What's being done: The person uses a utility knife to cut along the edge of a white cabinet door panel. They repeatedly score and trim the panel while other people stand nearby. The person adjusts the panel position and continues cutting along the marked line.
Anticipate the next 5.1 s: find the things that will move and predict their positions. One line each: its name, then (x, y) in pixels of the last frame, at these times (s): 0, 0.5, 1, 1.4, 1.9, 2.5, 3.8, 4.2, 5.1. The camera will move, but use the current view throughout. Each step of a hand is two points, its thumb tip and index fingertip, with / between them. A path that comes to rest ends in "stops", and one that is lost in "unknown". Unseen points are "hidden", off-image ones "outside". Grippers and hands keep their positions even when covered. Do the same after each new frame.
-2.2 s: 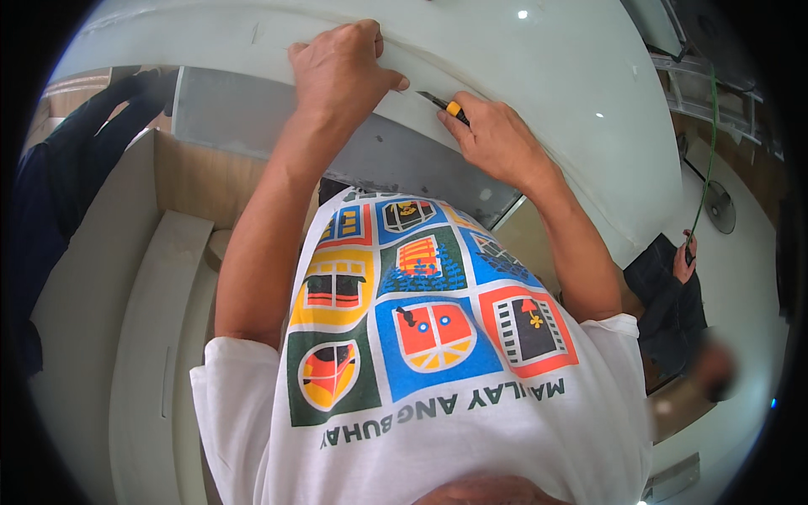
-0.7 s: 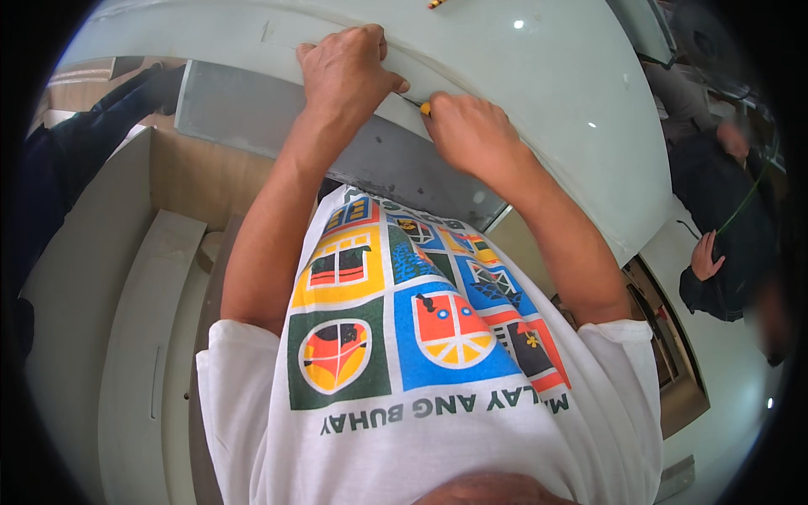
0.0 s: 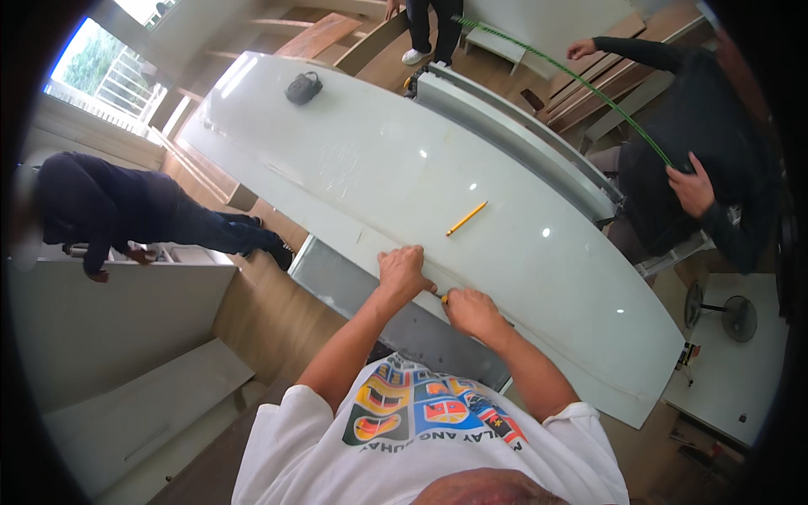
yellow and black utility knife: (444, 299) (445, 296) (479, 308) (461, 312) (462, 309) (459, 314) (467, 312) (474, 319) (482, 305)
left hand: (432, 291)/(417, 268) (434, 290)/(419, 267) (438, 292)/(422, 271) (437, 293)/(420, 272) (435, 294)/(420, 273) (435, 295)/(420, 276) (443, 287)/(432, 286) (486, 420)/(486, 421) (372, 366)/(374, 352)
right hand: (450, 305)/(454, 306) (453, 306)/(454, 306) (476, 313)/(490, 314) (458, 318)/(470, 317) (458, 315)/(469, 315) (457, 320)/(468, 319) (454, 313)/(465, 318) (459, 328)/(473, 327) (468, 307)/(485, 309)

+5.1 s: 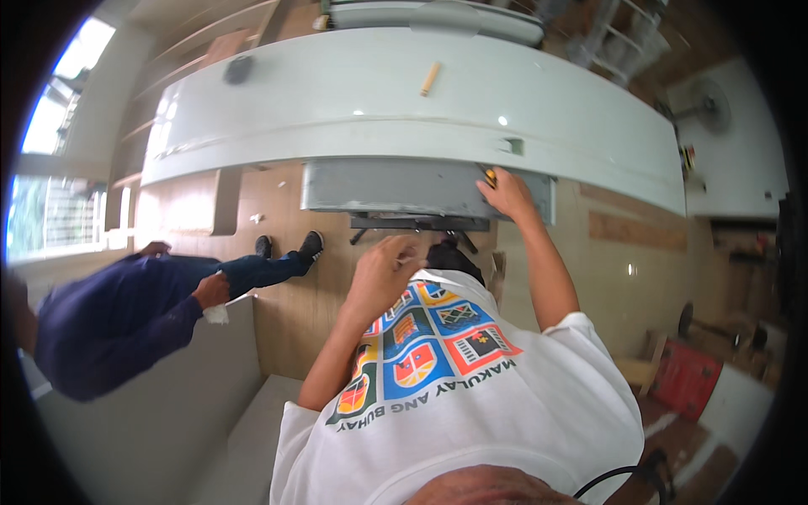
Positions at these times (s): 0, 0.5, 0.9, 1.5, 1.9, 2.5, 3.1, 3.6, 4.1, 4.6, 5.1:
yellow and black utility knife: (490, 177) (475, 188) (479, 199) (505, 205) (521, 198) (529, 207) (537, 207) (536, 209) (533, 209) (536, 214) (539, 215)
left hand: (426, 263)/(419, 250) (410, 180)/(399, 169) (383, 168)/(362, 149) (393, 188)/(377, 163) (404, 194)/(387, 164) (398, 199)/(380, 169) (404, 202)/(388, 171) (406, 201)/(391, 173) outside (383, 175)/(372, 157) (386, 188)/(376, 169)
right hand: (479, 184)/(495, 180) (470, 196)/(479, 193) (472, 205)/(476, 203) (492, 206)/(491, 213) (507, 198)/(506, 207) (514, 192)/(515, 208) (524, 194)/(519, 206) (531, 192)/(525, 201) stops

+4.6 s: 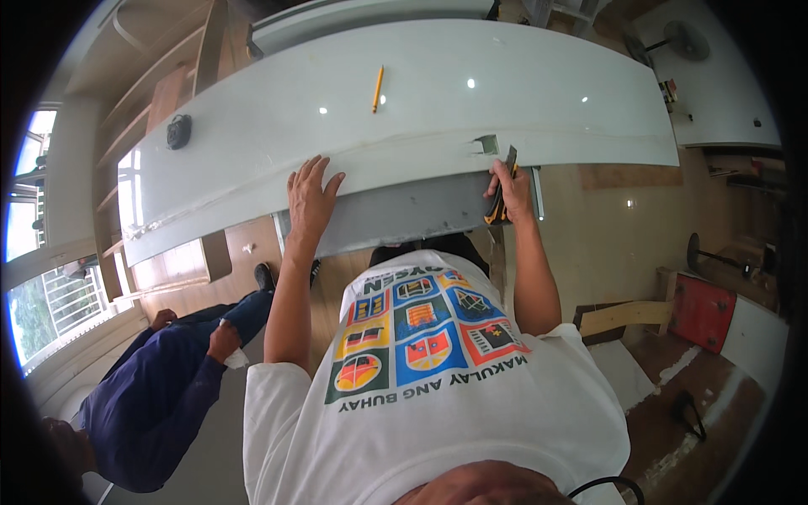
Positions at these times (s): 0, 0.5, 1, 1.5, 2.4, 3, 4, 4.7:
yellow and black utility knife: (504, 184) (508, 185) (508, 185) (504, 186) (504, 185) (463, 201) (453, 206) (353, 132)
left hand: (337, 173)/(324, 157) (345, 184)/(331, 167) (392, 216)/(380, 196) (345, 192)/(327, 179) (336, 182)/(322, 170) (339, 190)/(324, 173) (321, 185)/(299, 178) (326, 178)/(307, 173)
right hand: (495, 160)/(491, 174) (500, 162)/(495, 173) (501, 159)/(495, 171) (513, 157)/(496, 168) (510, 156)/(495, 167) (461, 177)/(451, 190) (433, 191)/(436, 205) (356, 141)/(357, 136)

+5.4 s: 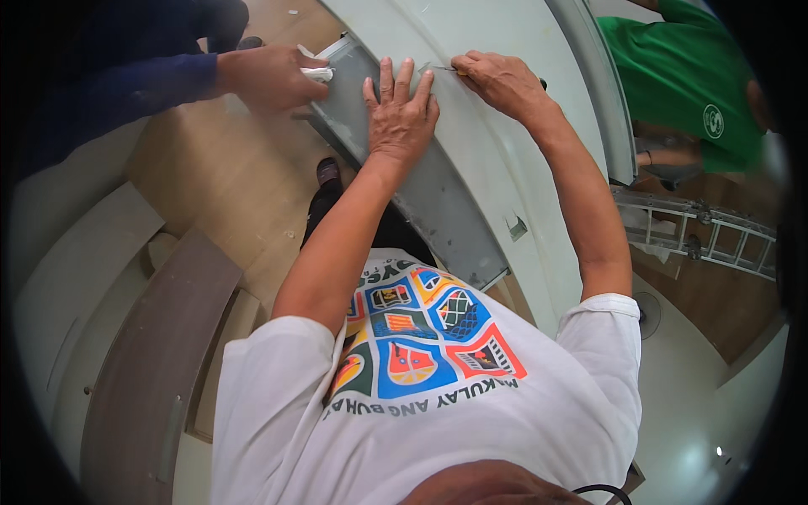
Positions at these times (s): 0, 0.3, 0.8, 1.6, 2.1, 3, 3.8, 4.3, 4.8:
yellow and black utility knife: (465, 71) (491, 37) (472, 25) (476, 21) (483, 25) (502, 30) (437, 63) (434, 62) (442, 63)
left hand: (431, 100)/(429, 73) (421, 95)/(420, 67) (408, 92)/(406, 65) (414, 94)/(411, 65) (415, 93)/(412, 65) (422, 89)/(415, 59) (421, 94)/(418, 63) (425, 98)/(418, 67) (435, 97)/(428, 67)
right hand: (465, 71)/(464, 66) (463, 46)/(455, 46) (445, 35)/(433, 34) (448, 30)/(434, 32) (449, 31)/(440, 32) (450, 44)/(456, 47) (438, 71)/(452, 75) (436, 72)/(451, 77) (443, 75)/(458, 78)

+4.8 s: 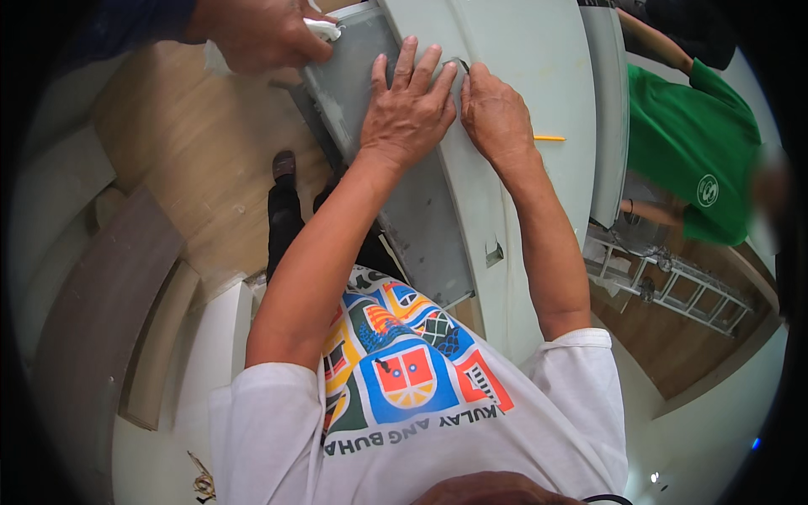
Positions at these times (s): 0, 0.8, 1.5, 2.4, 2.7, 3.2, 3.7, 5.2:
yellow and black utility knife: (466, 68) (472, 72) (463, 59) (492, 69) (478, 68) (471, 65) (470, 65) (480, 71)
left hand: (448, 101)/(451, 69) (459, 102)/(461, 71) (455, 95)/(456, 66) (450, 91)/(454, 64) (449, 89)/(453, 63) (451, 91)/(454, 64) (455, 92)/(456, 66) (467, 88)/(459, 64)
right hand: (464, 81)/(477, 88) (473, 90)/(481, 92) (468, 79)/(475, 81) (487, 81)/(497, 88) (473, 78)/(482, 86) (468, 75)/(477, 82) (471, 86)/(479, 87) (478, 87)/(488, 92)

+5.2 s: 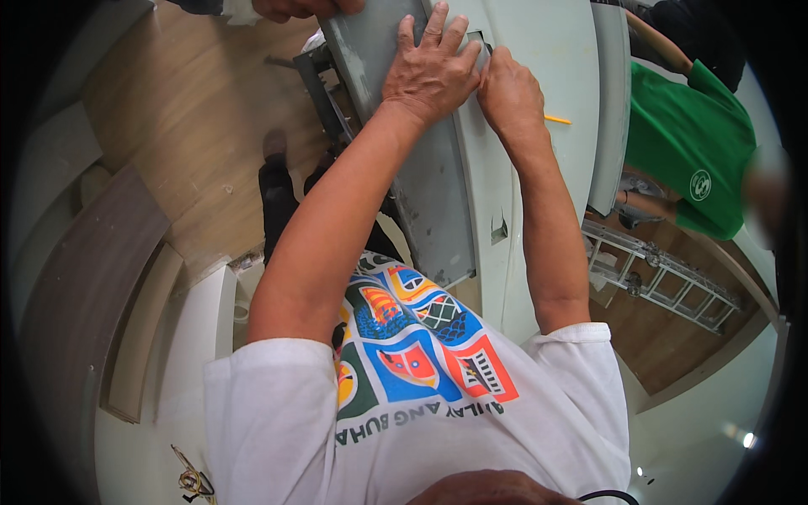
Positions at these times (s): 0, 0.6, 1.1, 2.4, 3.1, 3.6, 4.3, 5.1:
yellow and black utility knife: (489, 50) (487, 41) (505, 41) (499, 61) (502, 61) (489, 54) (513, 51) (500, 67)
left hand: (477, 65)/(470, 40) (475, 70)/(481, 49) (479, 72)/(480, 55) (482, 82)/(483, 64) (476, 72)/(484, 56) (475, 76)/(474, 58) (477, 80)/(481, 60) (482, 81)/(482, 56)
right hand: (486, 65)/(495, 72) (492, 58)/(495, 59) (501, 56)/(508, 65) (496, 71)/(505, 79) (498, 72)/(506, 80) (492, 71)/(498, 78) (506, 66)/(515, 78) (501, 83)/(506, 88)

